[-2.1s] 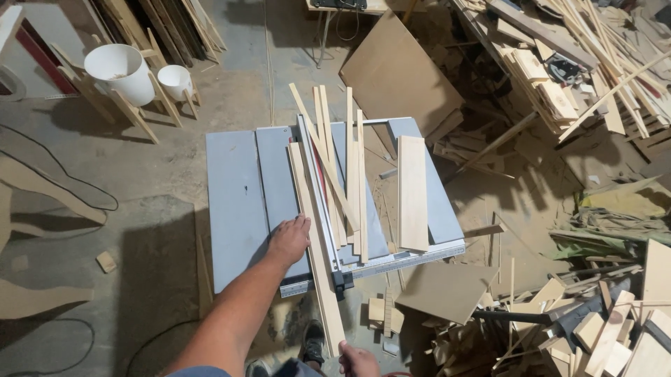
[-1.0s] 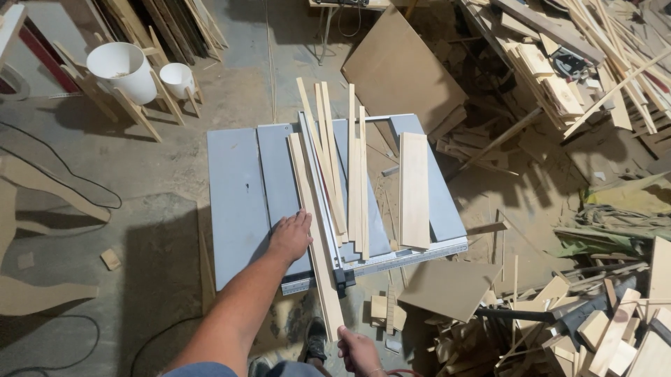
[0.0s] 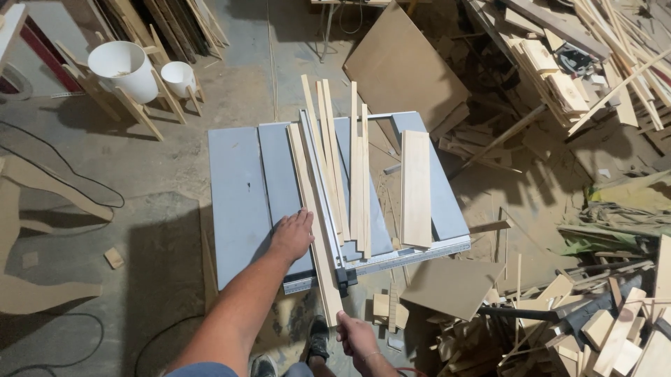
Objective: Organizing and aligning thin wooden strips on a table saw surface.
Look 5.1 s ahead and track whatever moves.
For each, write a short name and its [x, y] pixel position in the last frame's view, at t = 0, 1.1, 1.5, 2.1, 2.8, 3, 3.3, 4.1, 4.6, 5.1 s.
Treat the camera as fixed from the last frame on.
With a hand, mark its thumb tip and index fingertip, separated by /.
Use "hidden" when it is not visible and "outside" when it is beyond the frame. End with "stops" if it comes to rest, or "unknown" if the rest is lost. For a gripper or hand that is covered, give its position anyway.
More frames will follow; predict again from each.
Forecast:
long narrow wooden board: [313, 221] [311, 210] [311, 206] [313, 201] [312, 198] [312, 196] [311, 187] [309, 184] [308, 179] [306, 175]
left hand: [313, 237]/[311, 212] [316, 249]/[315, 221] [322, 267]/[319, 232] [331, 300]/[324, 243] [332, 295]/[324, 246] [330, 289]/[325, 249] [323, 282]/[325, 252] [323, 270]/[319, 243] [321, 264]/[318, 237] [320, 259]/[316, 231]
right hand: [341, 310]/[339, 328] [337, 296]/[336, 311] [335, 292]/[336, 306] [330, 304]/[333, 299] [334, 288]/[328, 291] [334, 288]/[334, 289] [338, 298]/[333, 263] [341, 285]/[334, 270] stops

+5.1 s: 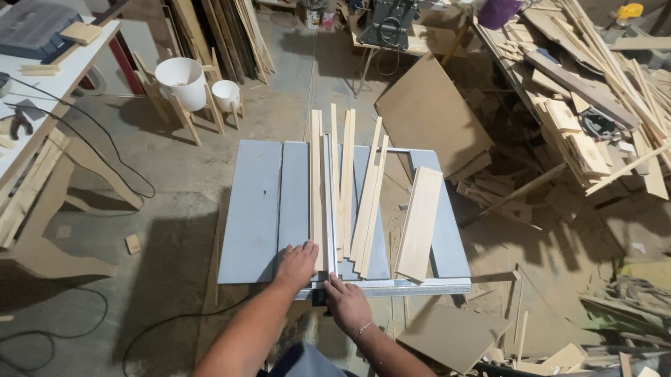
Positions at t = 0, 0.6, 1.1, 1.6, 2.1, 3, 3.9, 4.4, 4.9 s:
long narrow wooden board: [317, 190] [316, 185] [316, 182] [316, 178] [316, 175] [317, 169] [317, 163] stops
left hand: [315, 271]/[316, 244] [315, 266]/[315, 238] [315, 261]/[316, 235] [315, 256]/[316, 231] [315, 253]/[316, 227] [316, 245]/[316, 220] [317, 238]/[316, 215] [316, 236]/[317, 213] [316, 232]/[316, 210]

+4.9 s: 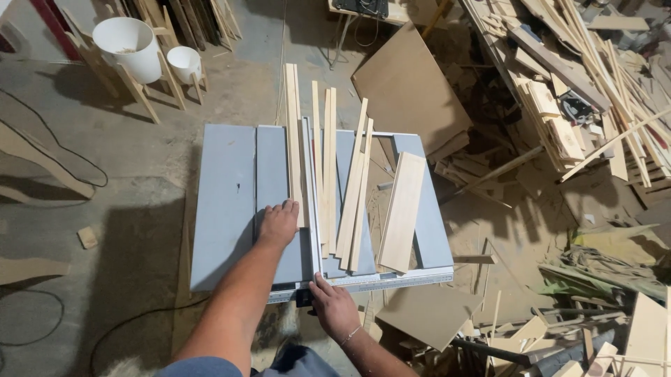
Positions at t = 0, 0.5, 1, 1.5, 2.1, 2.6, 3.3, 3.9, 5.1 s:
long narrow wooden board: [295, 146] [295, 144] [295, 140] [296, 139] [296, 137] [295, 134] [294, 132] [293, 131] [299, 102]
left hand: [296, 227]/[295, 203] [296, 225]/[296, 199] [298, 220]/[296, 196] [298, 219]/[297, 194] [299, 222]/[299, 192] [301, 215]/[299, 189] [290, 205]/[288, 204] [274, 209]/[284, 199] [280, 171]/[276, 160]
right hand: [314, 299]/[311, 282] [315, 299]/[311, 283] [316, 301]/[311, 283] [320, 304]/[313, 283] [317, 308]/[314, 283] [323, 310]/[314, 282] [306, 163]/[308, 152] [297, 105]/[293, 112] [341, 102]/[342, 98]

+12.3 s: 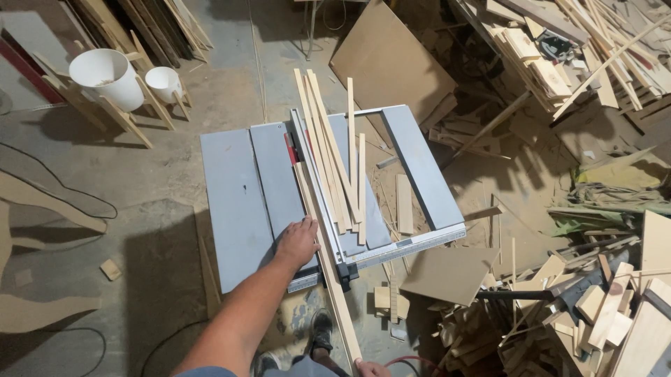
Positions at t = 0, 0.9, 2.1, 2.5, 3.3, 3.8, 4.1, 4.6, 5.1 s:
long narrow wooden board: [326, 262] [323, 254] [321, 247] [320, 244] [320, 240] [319, 235] [319, 231] stops
pair of thin wooden strips: [344, 147] [344, 147] [344, 147] [344, 147] [344, 147] [345, 141] [344, 139] [353, 123] [398, 154]
left hand: [319, 247]/[316, 220] [323, 257]/[318, 227] [326, 255]/[319, 229] [332, 262]/[318, 224] [332, 260]/[318, 226] [331, 256]/[317, 223] [330, 255]/[317, 221] stops

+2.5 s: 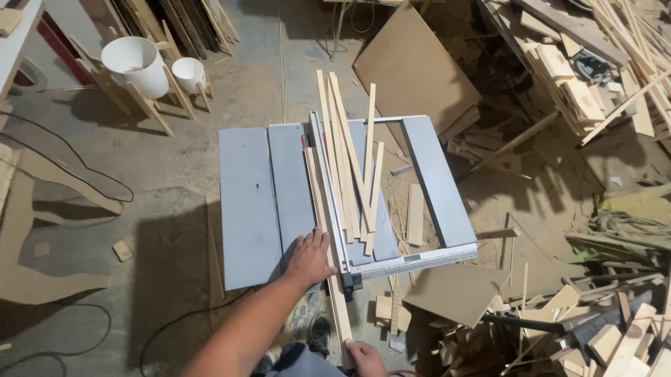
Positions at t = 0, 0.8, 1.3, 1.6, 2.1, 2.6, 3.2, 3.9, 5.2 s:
long narrow wooden board: [327, 251] [328, 248] [328, 243] [328, 238] [326, 238] [325, 234] [325, 231] stops
pair of thin wooden strips: [361, 153] [361, 153] [363, 150] [362, 147] [373, 133] [415, 167] [417, 174] [421, 186] [421, 186]
left hand: [338, 272]/[328, 232] [338, 270]/[327, 234] [338, 266]/[327, 231] [337, 264]/[327, 228] [335, 263]/[327, 231] [334, 261]/[327, 228] [334, 259]/[328, 227] stops
right hand: [347, 338]/[348, 355] [365, 249]/[371, 251] [358, 213]/[369, 208] [360, 204]/[370, 205] [379, 195]/[382, 202] [432, 228]/[437, 237] [432, 243]/[436, 245] [363, 213]/[365, 201] [346, 327]/[332, 302]

